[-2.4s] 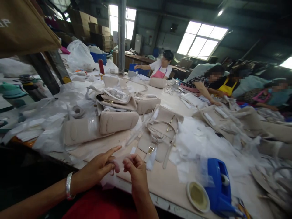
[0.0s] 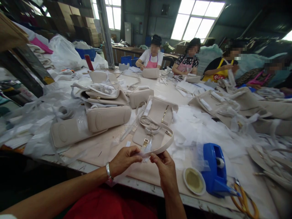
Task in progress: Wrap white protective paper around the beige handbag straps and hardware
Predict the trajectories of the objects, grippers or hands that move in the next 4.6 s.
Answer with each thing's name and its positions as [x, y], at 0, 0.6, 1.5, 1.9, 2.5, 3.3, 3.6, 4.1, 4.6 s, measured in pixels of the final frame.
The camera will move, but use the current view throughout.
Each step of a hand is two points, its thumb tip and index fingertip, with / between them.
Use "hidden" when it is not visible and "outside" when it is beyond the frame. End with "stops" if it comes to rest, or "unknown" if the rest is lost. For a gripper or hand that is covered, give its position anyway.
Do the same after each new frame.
beige handbag with straps and gold hardware: [156, 122] [151, 120] [161, 113] [159, 109] [156, 113] [138, 126] [132, 127] [138, 122] [153, 115]
translucent white strap sleeve: [128, 130] [128, 130] hidden hidden [133, 130] [93, 168] [84, 183] [82, 175] [112, 157]
translucent white strap sleeve: [128, 167] [124, 168] [137, 140] [132, 139] [142, 137] [67, 206] [67, 204] [73, 186] [107, 163]
left hand: [143, 159]/[142, 159] [133, 156]/[132, 160] unknown
right hand: [153, 154]/[153, 152] [147, 151]/[144, 150] [140, 131]/[140, 128] [141, 126]/[139, 125] [163, 124]/[164, 125] [94, 167]/[98, 163] [86, 174]/[103, 160] [115, 143]/[115, 143] [136, 127]/[135, 127]

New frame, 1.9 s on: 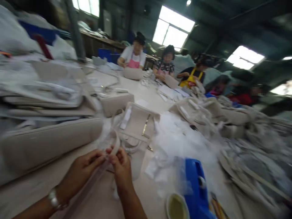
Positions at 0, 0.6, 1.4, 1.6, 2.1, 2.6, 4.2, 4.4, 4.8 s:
beige handbag with straps and gold hardware: [136, 131] [134, 131] [96, 185] [82, 195] [97, 173] [126, 147] [140, 139] [138, 140] [136, 136]
translucent white strap sleeve: hidden [101, 150] outside outside outside outside [98, 193] [87, 212] [82, 205]
translucent white strap sleeve: [91, 186] [113, 168] hidden hidden outside outside [107, 199] [97, 217] [100, 206]
left hand: [103, 158]/[104, 163] [112, 134]/[112, 130] unknown
right hand: [109, 158]/[108, 154] [142, 147]/[143, 146] outside outside [49, 212]/[56, 201] [99, 164]/[99, 160] [125, 170]/[126, 168] [126, 169]/[126, 167] [131, 160]/[131, 160]

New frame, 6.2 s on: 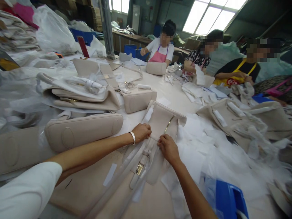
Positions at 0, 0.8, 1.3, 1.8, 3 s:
beige handbag with straps and gold hardware: [161, 133] [157, 135] [150, 146] [145, 149] [143, 159]
translucent white strap sleeve: [116, 181] [111, 188] [85, 218] outside outside
translucent white strap sleeve: [136, 189] [129, 201] [109, 217] outside outside
left hand: [148, 137]/[148, 137] [149, 136]/[150, 135] [97, 197]/[99, 192] outside/[103, 217] outside
right hand: [160, 144]/[159, 143] [159, 148]/[162, 144] [112, 209]/[120, 205] outside/[107, 206] outside/[116, 213]

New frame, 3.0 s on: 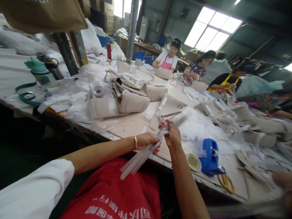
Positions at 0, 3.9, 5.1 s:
beige handbag with straps and gold hardware: [171, 113] [228, 109] [229, 106]
left hand: [163, 139]/[161, 143] [164, 88]/[163, 86] [191, 73]/[193, 82]
right hand: [171, 121]/[167, 121] [215, 103]/[213, 103] unknown

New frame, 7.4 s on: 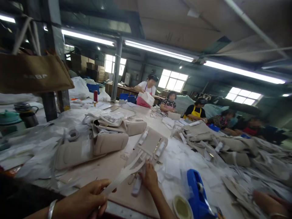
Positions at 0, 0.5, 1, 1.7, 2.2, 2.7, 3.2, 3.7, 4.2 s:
beige handbag with straps and gold hardware: [150, 148] [152, 143] [153, 143] [153, 141] [154, 142] [152, 143] stops
right hand: [143, 171]/[146, 159] [145, 154]/[147, 150] [143, 167]/[141, 167] [143, 160]/[139, 163] [159, 156]/[159, 159] unknown

